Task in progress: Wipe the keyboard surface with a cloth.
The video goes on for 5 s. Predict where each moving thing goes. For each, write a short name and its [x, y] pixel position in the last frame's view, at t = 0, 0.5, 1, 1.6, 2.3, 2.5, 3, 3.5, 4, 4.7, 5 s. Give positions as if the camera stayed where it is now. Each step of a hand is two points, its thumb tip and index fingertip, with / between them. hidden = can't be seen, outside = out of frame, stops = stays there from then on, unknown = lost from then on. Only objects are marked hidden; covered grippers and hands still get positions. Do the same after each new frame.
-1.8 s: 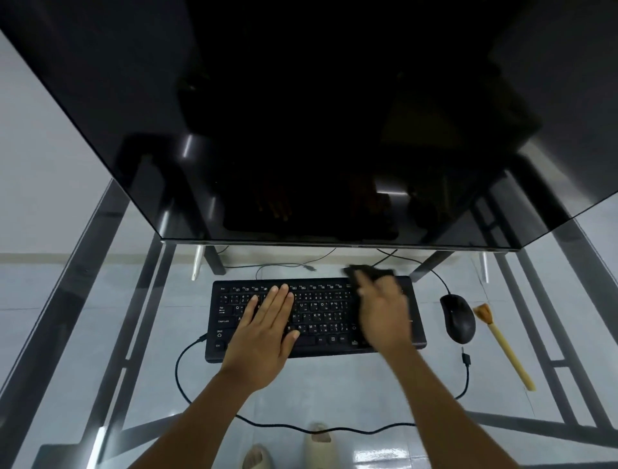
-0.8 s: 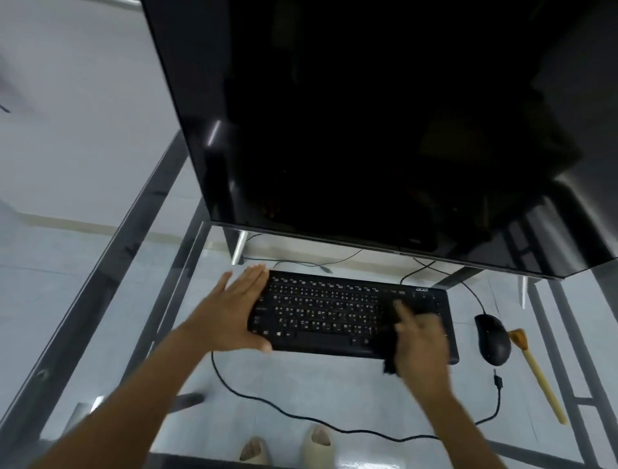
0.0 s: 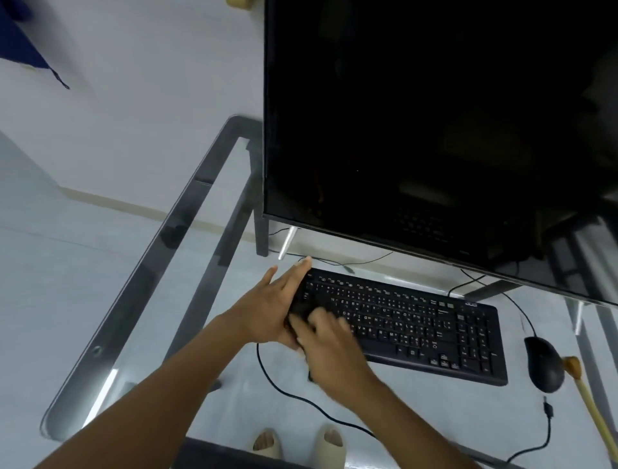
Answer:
black keyboard: [396, 326] [394, 324] [393, 324] [396, 323] [394, 323] [393, 325] [393, 325] [393, 328] [398, 325] [393, 324] [382, 318]
black cloth: [305, 314] [320, 284] [335, 296] [319, 289] [448, 308] [479, 305] [511, 336] [496, 368] [450, 330] [352, 314] [384, 294]
left hand: [310, 352]/[310, 258] [310, 349]/[307, 258] [309, 351]/[306, 260] [306, 357]/[308, 261] [393, 356]/[376, 289] [390, 346]/[375, 291] [383, 332]/[370, 294] [382, 334]/[370, 297] [333, 350]/[332, 268] [325, 346]/[324, 263] [318, 343]/[316, 259]
right hand: [300, 342]/[292, 308] [321, 300]/[310, 279] [325, 307]/[324, 302] [301, 311]/[303, 280] [443, 311]/[446, 301] [473, 318]/[471, 286] [490, 336]/[500, 315] [488, 368]/[502, 348] [457, 342]/[458, 320] [348, 348]/[342, 309] [379, 298]/[387, 279]

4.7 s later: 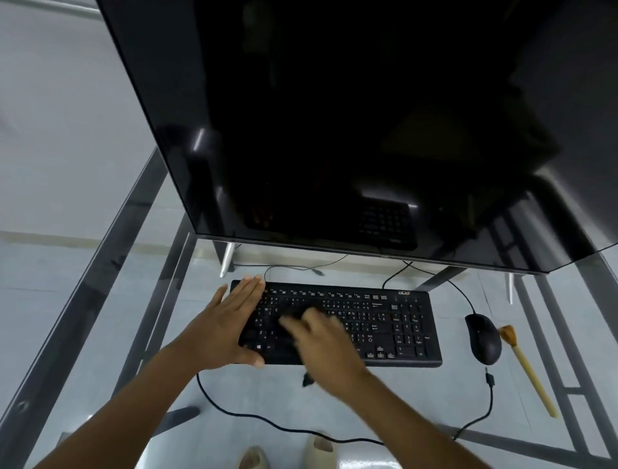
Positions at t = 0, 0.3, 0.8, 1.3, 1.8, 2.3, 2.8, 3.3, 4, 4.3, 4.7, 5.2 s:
black cloth: [296, 321] [323, 295] [261, 311] [255, 307] [280, 290] [363, 295] [369, 311] [372, 320] [429, 312] [379, 324] [387, 316] [378, 306]
left hand: [270, 358]/[260, 275] [263, 356]/[253, 272] [261, 356]/[247, 272] [259, 359]/[245, 270] [257, 361]/[246, 272] [258, 362]/[248, 273] [260, 364]/[250, 273] [347, 352]/[328, 282] [346, 355]/[328, 293] [346, 355]/[329, 293] [346, 355]/[331, 291] [293, 356]/[284, 280]
right hand: [296, 355]/[284, 317] [322, 300]/[329, 280] [270, 327]/[266, 299] [258, 332]/[250, 305] [287, 308]/[283, 277] [374, 304]/[365, 267] [376, 320]/[366, 287] [369, 323]/[359, 306] [428, 321]/[428, 291] [380, 353]/[369, 317] [376, 338]/[373, 304] [377, 318]/[376, 292]

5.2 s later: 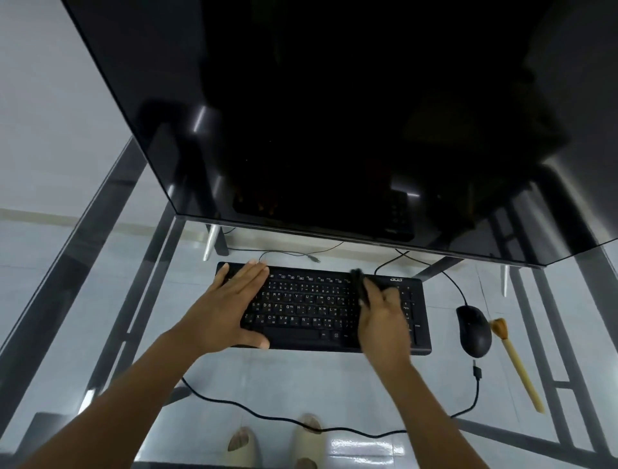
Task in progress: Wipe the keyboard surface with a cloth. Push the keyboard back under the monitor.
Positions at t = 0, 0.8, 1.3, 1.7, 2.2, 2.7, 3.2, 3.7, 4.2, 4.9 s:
black keyboard: [317, 309] [320, 310] [305, 304] [305, 304] [305, 304] [305, 304] [305, 304] [305, 304] [318, 305] [317, 285]
black cloth: [364, 295] [273, 315] [319, 317] [462, 307] [585, 388] [543, 355] [543, 350] [565, 360] stops
left hand: [274, 344]/[268, 265] [270, 342]/[265, 268] [333, 283]/[334, 280] [486, 287]/[484, 281] [617, 350]/[589, 350] [584, 368]/[583, 329] [584, 358]/[573, 316] [404, 297]/[388, 255] [238, 305]/[212, 278] [226, 275]/[222, 273]
right hand: [365, 307]/[365, 280] [270, 360]/[259, 314] [340, 304]/[331, 280] [516, 316]/[507, 313] outside [592, 368]/[596, 348] [585, 351]/[594, 329] [482, 313]/[499, 277] [406, 314]/[424, 295] [398, 293]/[409, 292]

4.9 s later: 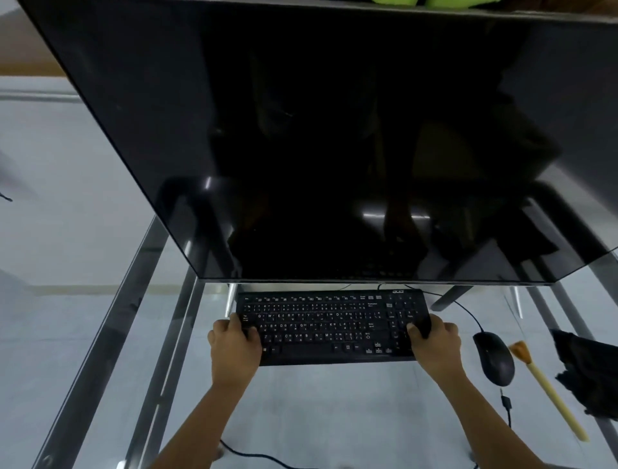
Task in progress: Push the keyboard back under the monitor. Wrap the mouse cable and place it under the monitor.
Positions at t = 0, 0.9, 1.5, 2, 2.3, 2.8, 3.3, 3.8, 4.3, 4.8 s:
black keyboard: [333, 327] [328, 309] [324, 307] [317, 308] [317, 308] [317, 308] [338, 305] [335, 315] [532, 453] [532, 453]
black computer mouse: [493, 358] [493, 358] [493, 358] [490, 337] [492, 304] [496, 300] [501, 307] stops
black USB cable: [270, 458] [270, 458] [270, 458] [270, 458] [270, 458] [270, 458] [270, 458] outside outside outside
left hand: [247, 328]/[243, 327] [263, 317]/[237, 299] [295, 329]/[267, 303] [407, 338]/[389, 314] [409, 337]/[396, 305] [407, 333]/[395, 304] [299, 358]/[293, 330] [228, 393]/[239, 371] [303, 267]/[307, 266] [500, 199]/[450, 274]
right hand: [411, 328]/[423, 325] [399, 321]/[418, 299] [419, 331]/[435, 305] [489, 360]/[492, 332] [489, 322]/[493, 300] [490, 317]/[494, 297] [376, 351]/[367, 321] [315, 357]/[299, 332] [284, 340]/[277, 304] [610, 253]/[537, 193]

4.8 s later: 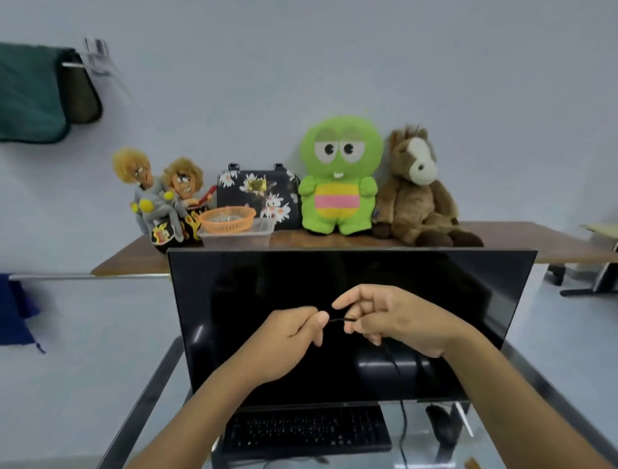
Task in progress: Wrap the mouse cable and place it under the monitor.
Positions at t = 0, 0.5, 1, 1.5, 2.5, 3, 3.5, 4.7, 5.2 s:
black USB cable: [340, 320] [347, 265] [319, 275] [328, 258] [303, 242] [327, 289] [324, 279] [339, 289] [352, 296]
left hand: [324, 313]/[318, 343] [349, 215]/[375, 221] [310, 259]/[311, 290] [343, 211]/[360, 240] [304, 197]/[322, 232] [328, 236]/[338, 312] [339, 246]/[325, 284] [336, 247]/[335, 275] [345, 272]/[344, 291]
right hand: [352, 327]/[335, 311] [336, 276]/[334, 289] [335, 269]/[323, 271] [314, 266]/[313, 284] [303, 281]/[296, 289] [321, 269]/[326, 259] [331, 260]/[329, 272] [346, 272]/[337, 279] [345, 306]/[344, 291]

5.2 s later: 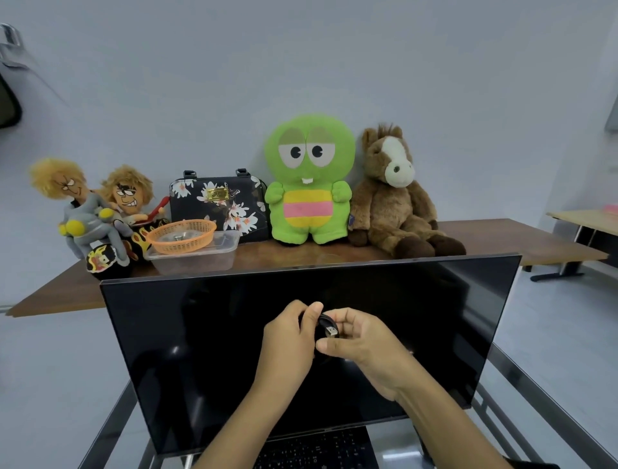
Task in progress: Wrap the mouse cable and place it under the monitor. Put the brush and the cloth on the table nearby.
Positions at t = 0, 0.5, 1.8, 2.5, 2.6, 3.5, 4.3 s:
black cloth: [517, 464] [517, 464] [517, 464] [517, 464] [517, 464] outside [617, 449]
black USB cable: [325, 329] [410, 445] [384, 433] [385, 437] stops
left hand: [316, 300]/[317, 323] [403, 416]/[411, 438] outside/[383, 436] outside outside outside outside/[510, 468]
right hand: [317, 344]/[316, 323] [417, 408]/[413, 429] outside/[389, 457] outside/[397, 447] outside/[413, 448] outside outside

